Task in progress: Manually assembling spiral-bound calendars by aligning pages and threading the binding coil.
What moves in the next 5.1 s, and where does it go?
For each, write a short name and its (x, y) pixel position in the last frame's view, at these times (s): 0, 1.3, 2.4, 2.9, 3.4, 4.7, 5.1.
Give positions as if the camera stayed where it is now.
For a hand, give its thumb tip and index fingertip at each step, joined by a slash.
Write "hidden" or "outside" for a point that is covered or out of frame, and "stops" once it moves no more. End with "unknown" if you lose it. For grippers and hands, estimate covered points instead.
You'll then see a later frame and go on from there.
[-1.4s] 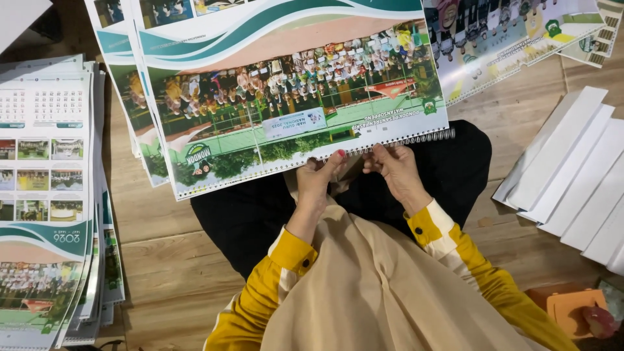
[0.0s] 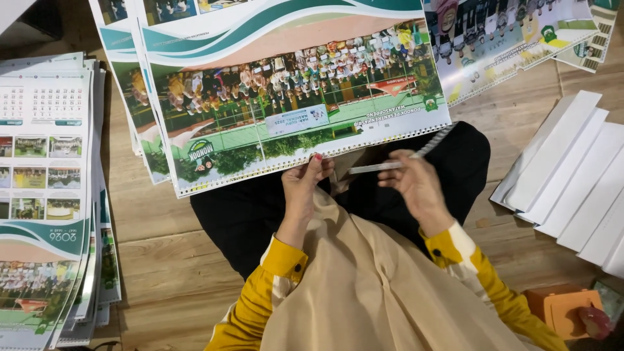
white wire binding coil: (408, 161) (418, 155) (434, 108) (455, 118) (475, 153) (402, 150) (396, 146)
left hand: (320, 154)/(324, 159) (369, 179)/(363, 172) (354, 136)/(355, 133) (358, 139)/(359, 138) (359, 123)/(355, 125) (371, 189)/(367, 177) (356, 158)/(355, 162)
right hand: (404, 156)/(395, 154) (408, 154)/(399, 153) (434, 119)/(446, 108) (433, 118)/(447, 105) (513, 123)/(492, 112) (408, 145)/(400, 144) (397, 141)/(392, 144)

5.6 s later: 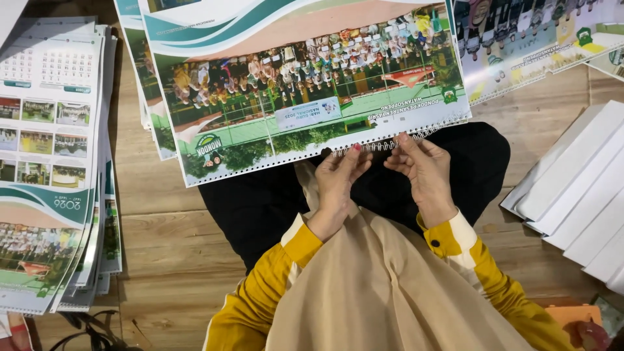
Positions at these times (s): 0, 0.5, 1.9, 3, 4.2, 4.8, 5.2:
green calendar with group photo: (307, 78) (308, 78) (302, 74) (298, 72) (296, 72) (297, 72) (289, 73)
left hand: (358, 145)/(357, 151) (359, 144)/(356, 155) (355, 142)/(348, 153) (357, 141)/(351, 155) (357, 140)/(353, 153) (356, 140)/(347, 157) (350, 142)/(342, 157)
right hand: (401, 134)/(397, 141) (400, 135)/(397, 143) (414, 128)/(401, 147) (429, 126)/(423, 141) (429, 124)/(415, 139) (425, 129)/(423, 139) (417, 127)/(415, 131)

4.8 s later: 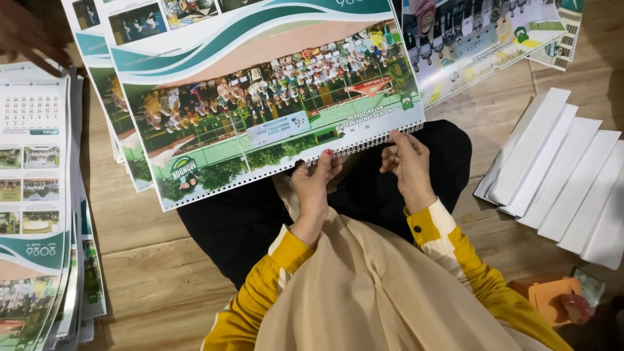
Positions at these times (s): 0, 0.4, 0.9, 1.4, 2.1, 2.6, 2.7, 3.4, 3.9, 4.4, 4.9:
green calendar with group photo: (263, 92) (257, 94) (257, 94) (262, 92) (259, 93) (258, 87) (260, 93) (293, 72) (260, 103) (274, 115) (274, 115)
white wire binding coil: hidden hidden hidden hidden hidden hidden hidden hidden (394, 172) (261, 204) (255, 211)
left hand: (328, 149)/(322, 166) (323, 152)/(317, 167) (324, 150)/(313, 166) (317, 149)/(309, 162) (311, 152)/(305, 167) (317, 147)/(312, 158) (312, 148)/(308, 155) (317, 171)/(321, 168) (323, 214)/(325, 189) (248, 215)/(247, 199) (242, 219)/(244, 208)
right hand: (392, 132)/(391, 141) (384, 130)/(383, 135) (391, 123)/(391, 122) (394, 122)/(398, 122) (403, 118)/(400, 123) (399, 117)/(398, 121) (392, 123)/(392, 123) (521, 203)/(521, 202) (434, 172)/(437, 163) (294, 198)/(294, 182) (308, 188)/(304, 191)

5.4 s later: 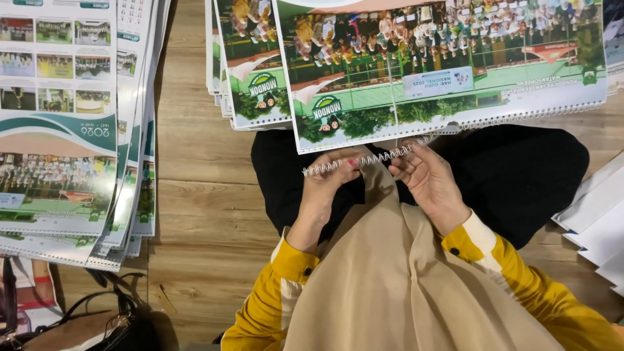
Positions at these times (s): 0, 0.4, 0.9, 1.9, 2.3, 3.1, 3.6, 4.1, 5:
white wire binding coil: (369, 159) (398, 177) (386, 178) (384, 178) (375, 163) (371, 149) (375, 141) stops
left hand: (352, 163)/(349, 154) (303, 152)/(293, 136) (303, 147)/(299, 141) (311, 148)/(291, 127) (318, 182)/(312, 156) (328, 154)/(330, 155) (335, 145)/(337, 150) (335, 142)/(336, 153) (337, 142)/(338, 146)
right hand: (417, 146)/(407, 145) (431, 148)/(420, 144) (425, 149)/(414, 145) (421, 148)/(410, 145) (420, 148)/(407, 142) (409, 143)/(402, 139) (414, 131)/(412, 142) (417, 133)/(417, 145) (416, 132)/(414, 140)

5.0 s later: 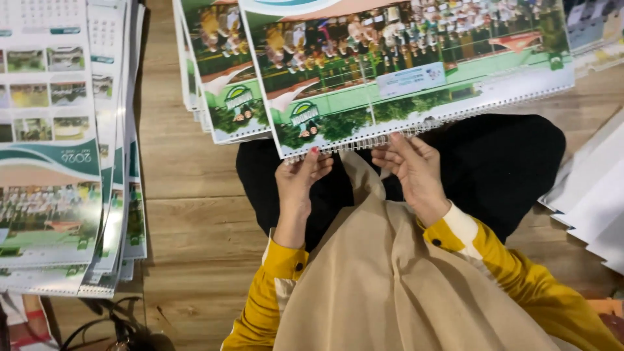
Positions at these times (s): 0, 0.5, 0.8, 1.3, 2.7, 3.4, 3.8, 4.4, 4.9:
left hand: (317, 151)/(318, 154) (317, 151)/(316, 162) (317, 151)/(316, 161) (317, 150)/(318, 154) (319, 151)/(316, 154) (323, 147)/(321, 148) (339, 143)/(335, 149) (312, 149)/(310, 148) (314, 149)/(304, 144)
right hand: (393, 134)/(392, 142) (395, 130)/(392, 143) (391, 131)/(387, 143) (393, 131)/(389, 145) (392, 133)/(394, 141) (388, 131)/(396, 140) (387, 131)/(394, 139) (372, 133)/(385, 142) (372, 133)/(387, 142)

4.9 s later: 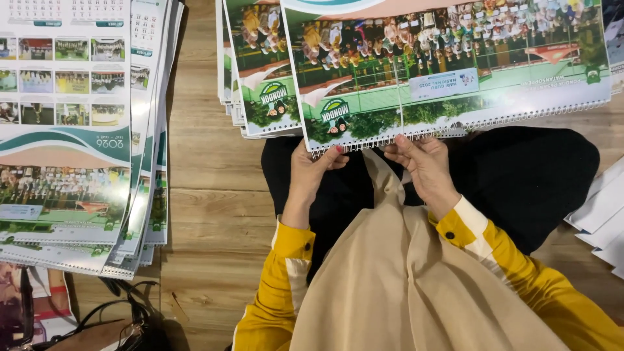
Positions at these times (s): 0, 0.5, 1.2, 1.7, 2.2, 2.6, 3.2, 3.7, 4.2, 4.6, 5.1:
left hand: (340, 145)/(330, 141) (338, 142)/(329, 141) (354, 157)/(346, 149) (380, 147)/(378, 149) (379, 144)/(379, 149) (380, 144)/(381, 151) (379, 144)/(378, 148) (378, 143)/(379, 147) (377, 143)/(377, 146) (377, 141)/(376, 145) (383, 143)/(378, 154)
right hand: (398, 134)/(412, 143) (399, 135)/(412, 144) (401, 137)/(405, 141) (428, 130)/(431, 142) (422, 133)/(420, 141) (422, 131)/(422, 139) (418, 134)/(420, 142) (426, 129)/(426, 142) (425, 130)/(425, 139) (418, 133)/(428, 142) (415, 129)/(423, 140)

